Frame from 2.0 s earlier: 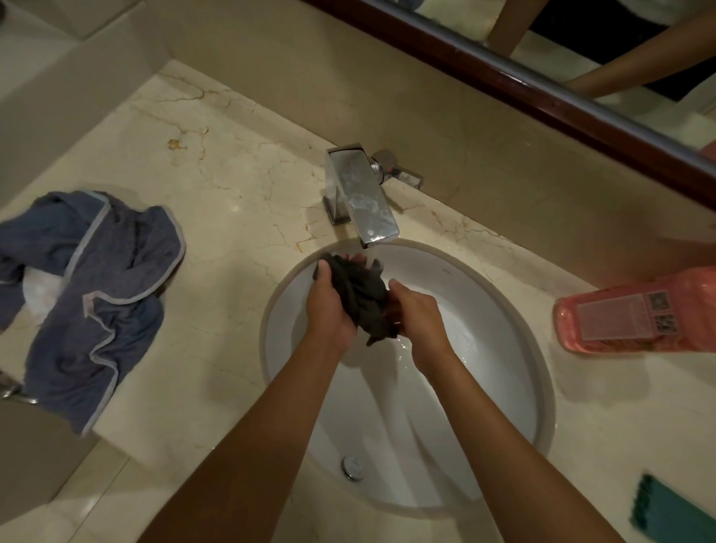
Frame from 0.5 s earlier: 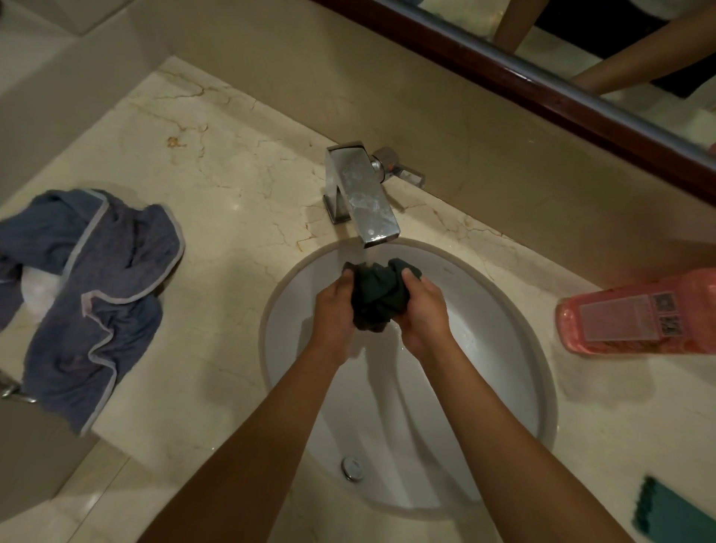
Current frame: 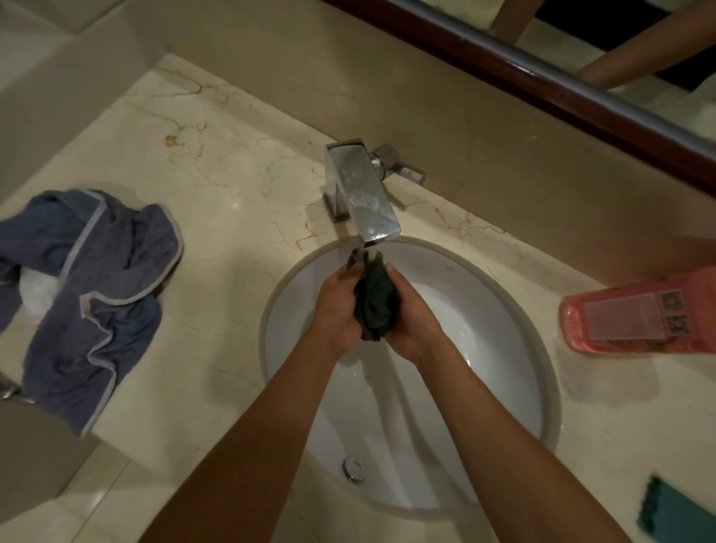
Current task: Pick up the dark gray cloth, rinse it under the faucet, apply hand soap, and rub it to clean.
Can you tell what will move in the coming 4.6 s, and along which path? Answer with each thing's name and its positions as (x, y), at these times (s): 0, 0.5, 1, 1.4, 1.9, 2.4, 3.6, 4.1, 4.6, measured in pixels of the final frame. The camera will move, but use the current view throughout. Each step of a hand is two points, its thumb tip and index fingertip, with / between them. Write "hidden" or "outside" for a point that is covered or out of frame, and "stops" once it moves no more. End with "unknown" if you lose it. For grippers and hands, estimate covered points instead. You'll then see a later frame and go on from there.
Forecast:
dark gray-green cloth: (376, 298) (370, 301) (377, 304) (372, 304) (358, 277) (356, 292) (375, 296) (382, 276) (374, 295)
left hand: (360, 264)/(375, 264) (357, 261)/(370, 269) (357, 259)/(375, 265) (351, 253)/(371, 273) (345, 268)/(348, 262) (335, 281)/(344, 274) (358, 251)/(377, 253) (355, 269)/(372, 271) (351, 267)/(367, 263)
right hand: (382, 269)/(361, 272) (378, 271)/(368, 275) (372, 275)/(365, 278) (379, 275)/(365, 283) (371, 252)/(366, 251) (369, 259)/(361, 264) (377, 269)/(367, 270) (392, 263)/(384, 256) (380, 279)/(373, 277)

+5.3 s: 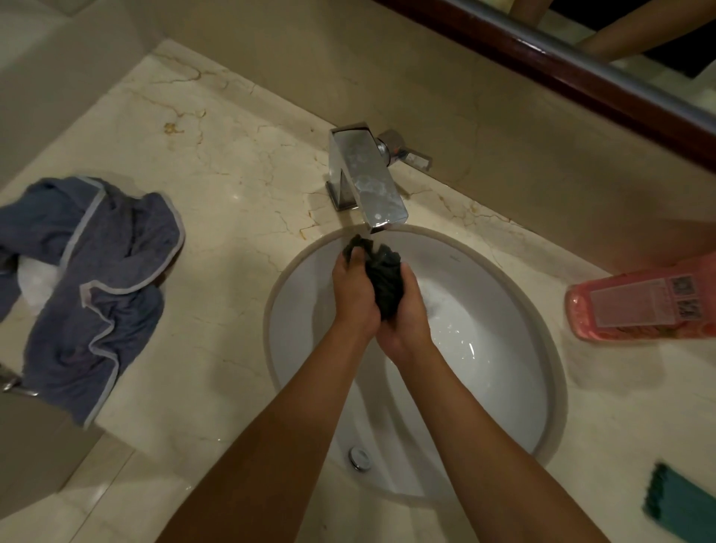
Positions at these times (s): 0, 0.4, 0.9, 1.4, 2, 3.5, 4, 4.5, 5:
left hand: (361, 251)/(369, 243) (362, 252)/(376, 249) (362, 248)/(389, 252) (365, 261)/(370, 262) (348, 242)/(373, 268) (354, 249)/(373, 246) (345, 239)/(369, 245) (373, 254)/(391, 258) (367, 253)/(385, 257)
right hand: (396, 265)/(379, 263) (385, 253)/(374, 246) (376, 247)/(364, 253) (387, 253)/(394, 233) (377, 261)/(368, 254) (379, 249)/(368, 243) (382, 247)/(368, 252) (397, 247)/(378, 255) (376, 260)/(369, 256)

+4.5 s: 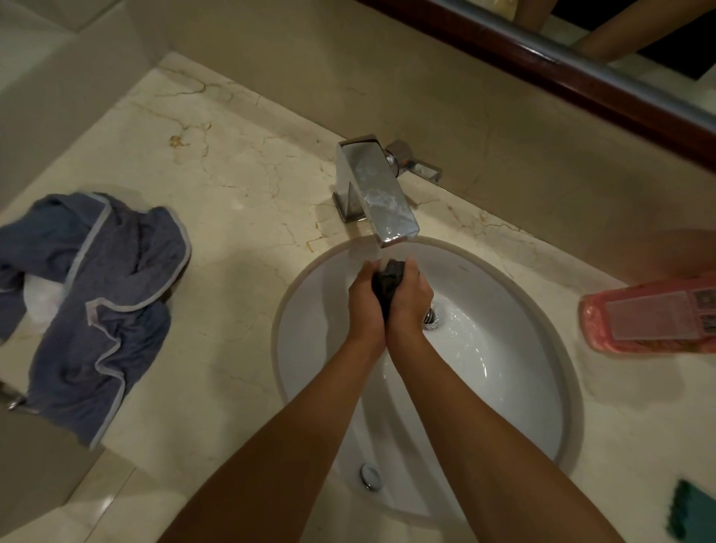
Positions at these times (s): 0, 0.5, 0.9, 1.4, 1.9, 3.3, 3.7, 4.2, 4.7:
dark gray-green cloth: (387, 287) (383, 296) (389, 289) (378, 285) (383, 292) (415, 302) (500, 331) (556, 365) (529, 369)
left hand: (381, 265)/(400, 270) (375, 264)/(393, 269) (380, 265)/(397, 266) (351, 250)/(375, 256) (377, 262)/(393, 258) (390, 272)/(423, 272) (496, 293)/(520, 271) (569, 324)/(562, 288) (523, 302)/(499, 346)
right hand: (405, 258)/(386, 266) (384, 271)/(377, 268) (410, 256)/(385, 258) (394, 281)/(373, 276) (385, 274)/(377, 263) (468, 245)/(449, 236) (524, 314)/(485, 289) (583, 325)/(542, 310) (568, 336)/(517, 366)

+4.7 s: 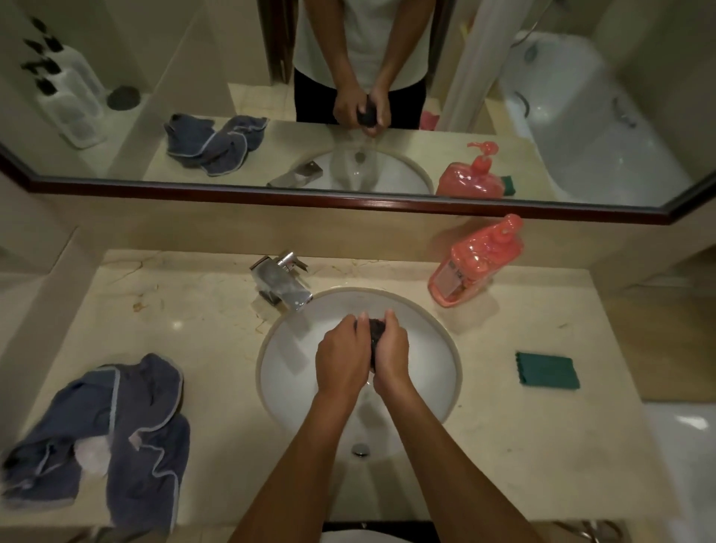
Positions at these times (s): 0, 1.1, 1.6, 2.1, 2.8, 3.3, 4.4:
dark gray-green cloth: (375, 337) (345, 344) (352, 351) (353, 352) (362, 349) (365, 346) (361, 330)
left hand: (356, 311)/(364, 333) (340, 314)/(347, 345) (341, 324)/(348, 341) (345, 325)/(356, 365) (356, 325)/(361, 355) (353, 323)/(361, 358) (352, 306)/(350, 316)
right hand: (386, 315)/(366, 338) (356, 321)/(351, 314) (356, 323)/(345, 344) (367, 325)/(357, 360) (377, 320)/(371, 351) (380, 321)/(365, 347) (379, 293)/(351, 317)

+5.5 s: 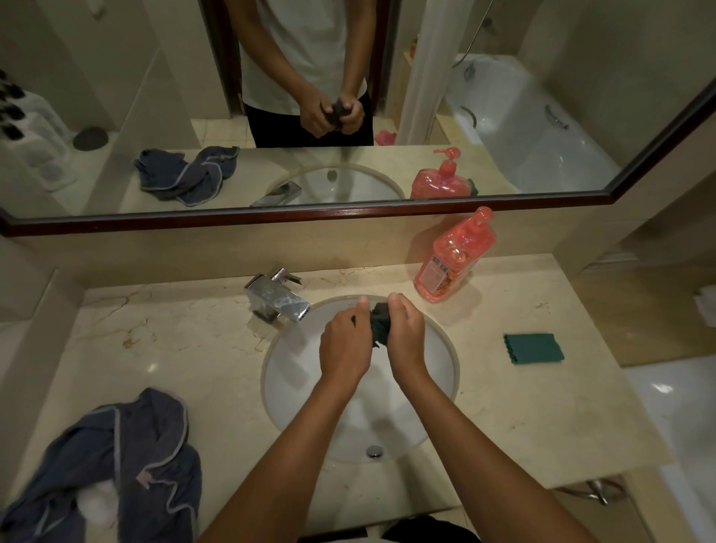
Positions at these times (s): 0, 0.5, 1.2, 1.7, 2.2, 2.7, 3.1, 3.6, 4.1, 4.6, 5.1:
dark gray-green cloth: (379, 324) (379, 311) (375, 312) (381, 315) (376, 324) (371, 325) (367, 300) (371, 278) (384, 272) (347, 291) (331, 278)
left hand: (361, 296)/(375, 327) (365, 291)/(370, 307) (365, 285)/(369, 331) (373, 294)/(376, 323) (362, 311)/(366, 336) (358, 300)/(363, 330) (361, 254)/(349, 280) (373, 211)/(385, 201) (356, 232)/(360, 228) (333, 210)/(335, 203) (284, 199)/(292, 194)
right hand: (388, 294)/(382, 316) (391, 284)/(365, 306) (384, 285)/(372, 319) (390, 287)/(391, 314) (384, 304)/(376, 329) (387, 296)/(370, 312) (383, 277)/(372, 292) (391, 233)/(371, 225) (385, 241)/(387, 228) (357, 229)/(362, 229) (378, 240)/(385, 241)

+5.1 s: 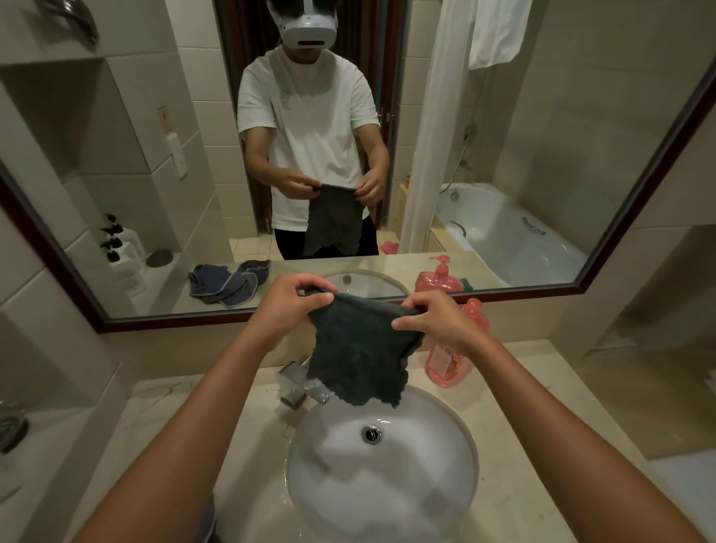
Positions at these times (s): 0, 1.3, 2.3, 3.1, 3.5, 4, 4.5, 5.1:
dark gray-green cloth: (360, 348) (426, 349) (422, 352) (414, 339) (418, 369) (426, 382) (420, 393) (405, 356)
left hand: (329, 294)/(334, 290) (422, 292)/(418, 294) (377, 301)/(382, 305) (344, 314)/(350, 316) (378, 329)/(383, 335) (409, 347)/(422, 354) (411, 360)/(419, 364) (392, 314)/(402, 324)
right hand: (392, 320)/(397, 321) (429, 334)/(419, 336) (460, 343)/(465, 346) (477, 307)/(473, 305) (449, 331)/(451, 333) (423, 351)/(423, 350) (427, 355)/(422, 355) (427, 355)/(426, 326)

